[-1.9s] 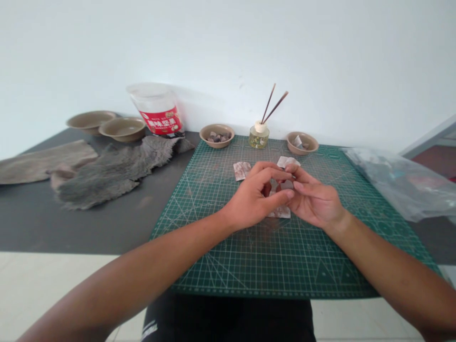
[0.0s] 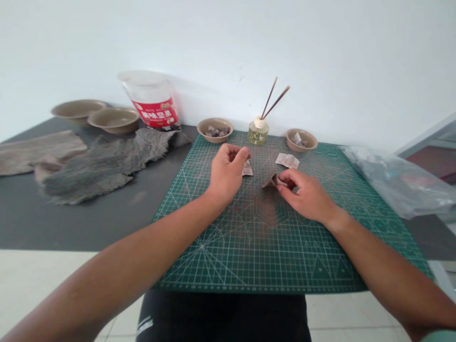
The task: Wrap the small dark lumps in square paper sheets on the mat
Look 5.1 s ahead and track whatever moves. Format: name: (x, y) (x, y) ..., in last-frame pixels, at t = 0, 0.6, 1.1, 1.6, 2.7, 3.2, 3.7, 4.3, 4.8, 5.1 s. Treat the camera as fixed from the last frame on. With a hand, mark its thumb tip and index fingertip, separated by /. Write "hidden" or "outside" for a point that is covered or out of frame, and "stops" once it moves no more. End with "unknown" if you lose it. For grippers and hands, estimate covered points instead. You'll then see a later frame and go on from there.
stained paper square with brown back: (273, 182) (283, 169) (305, 152) (323, 144) (333, 163) stops
creased paper square with dark streaks: (247, 168) (247, 168) (247, 168) (248, 166) hidden (267, 180) (265, 181) (277, 200) (279, 210) (274, 211)
left hand: (247, 147)/(245, 154) (252, 150)/(249, 157) (247, 148)/(245, 156) (239, 163)/(243, 164) (256, 165)/(245, 170) (267, 188)/(256, 186) (264, 190)/(257, 187) (277, 214)/(267, 209) (287, 212)/(275, 213) (263, 184)/(268, 171)
right hand: (282, 186)/(283, 183) (289, 179)/(289, 183) (309, 163)/(310, 147) (327, 153)/(329, 140) (286, 170)/(292, 152) (289, 170)/(292, 148) (289, 169)/(291, 147) (290, 168)/(295, 149) (288, 173)/(298, 153) (282, 175)/(279, 160)

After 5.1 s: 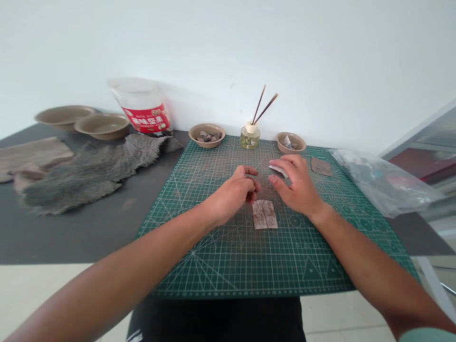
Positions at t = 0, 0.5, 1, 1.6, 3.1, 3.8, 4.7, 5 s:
creased paper square with dark streaks: (264, 215) (264, 215) (264, 215) (264, 215) (259, 209) stops
small dark lump: hidden (260, 186) (269, 182) (268, 186) (261, 206) stops
left hand: (253, 188)/(258, 175) (260, 178)/(263, 167) (267, 181)/(268, 176) (267, 187)/(263, 178) (252, 218)/(250, 204) stops
right hand: (271, 179)/(268, 165) (260, 188)/(256, 181) (269, 189)/(265, 179) (269, 190)/(269, 187) (263, 213)/(263, 218) stops

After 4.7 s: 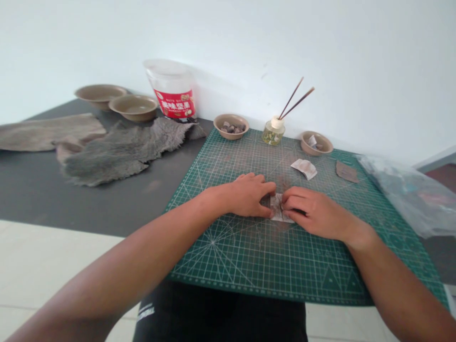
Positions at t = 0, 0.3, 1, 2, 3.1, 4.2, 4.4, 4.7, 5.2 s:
small dark lump: (282, 207) (282, 206) (275, 210) (280, 211) (280, 195) (280, 206) (282, 216) (281, 213) (278, 197)
right hand: (286, 213)/(285, 218) (286, 212)/(286, 217) (282, 216)/(283, 220) (286, 215)/(287, 219) (286, 203)/(285, 207) (287, 206)/(287, 211) (285, 215)/(287, 219) (284, 212)/(286, 217) (285, 202)/(286, 207)

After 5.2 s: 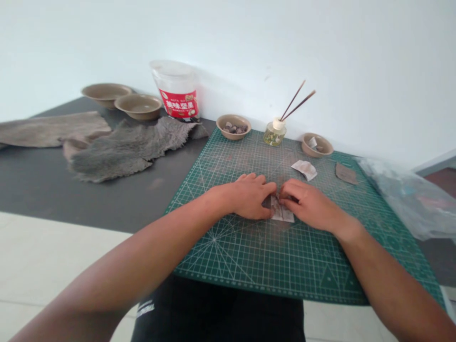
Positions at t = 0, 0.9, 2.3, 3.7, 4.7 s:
small dark lump: (280, 198) (289, 212) (290, 214) (288, 202) (282, 196)
right hand: (286, 203)/(288, 207) (287, 213)/(290, 218) (287, 214)/(292, 218) (289, 209)/(292, 213) (288, 202)/(287, 205)

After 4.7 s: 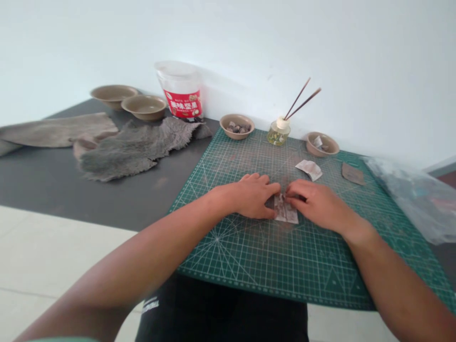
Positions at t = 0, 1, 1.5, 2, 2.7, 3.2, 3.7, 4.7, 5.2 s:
small dark lump: (286, 197) (290, 213) hidden hidden hidden hidden hidden (287, 214) (289, 198)
left hand: (277, 217)/(276, 199) (277, 218)/(276, 200) (305, 190)/(320, 155) (309, 168)/(299, 189) unknown
right hand: (292, 203)/(291, 206) (293, 219)/(296, 222) (294, 218)/(297, 220) (295, 218)/(297, 219) (295, 218)/(296, 218) (295, 217)/(296, 218) (295, 218)/(295, 217) (291, 214)/(292, 218) (292, 207)/(292, 210)

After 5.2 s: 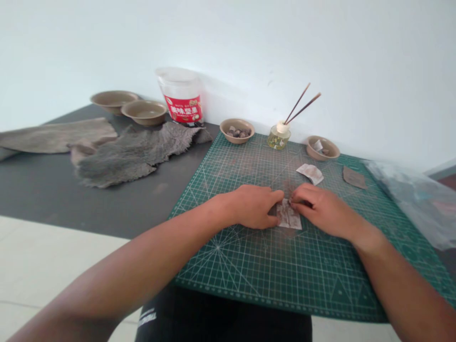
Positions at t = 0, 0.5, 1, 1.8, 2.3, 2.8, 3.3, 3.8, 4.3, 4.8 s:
small dark lump: (291, 202) (285, 223) (292, 207) (284, 215) (295, 211) (282, 217) (296, 208) (284, 217) (296, 207) (282, 217)
right hand: (294, 212)/(294, 215) (291, 222)/(293, 227) (294, 213)/(295, 217) (293, 217)/(293, 222) (293, 218)/(296, 222) (292, 219)/(293, 224) (296, 217)/(296, 220) (293, 217)/(295, 221) (294, 215)/(295, 219) (293, 220)/(294, 225)

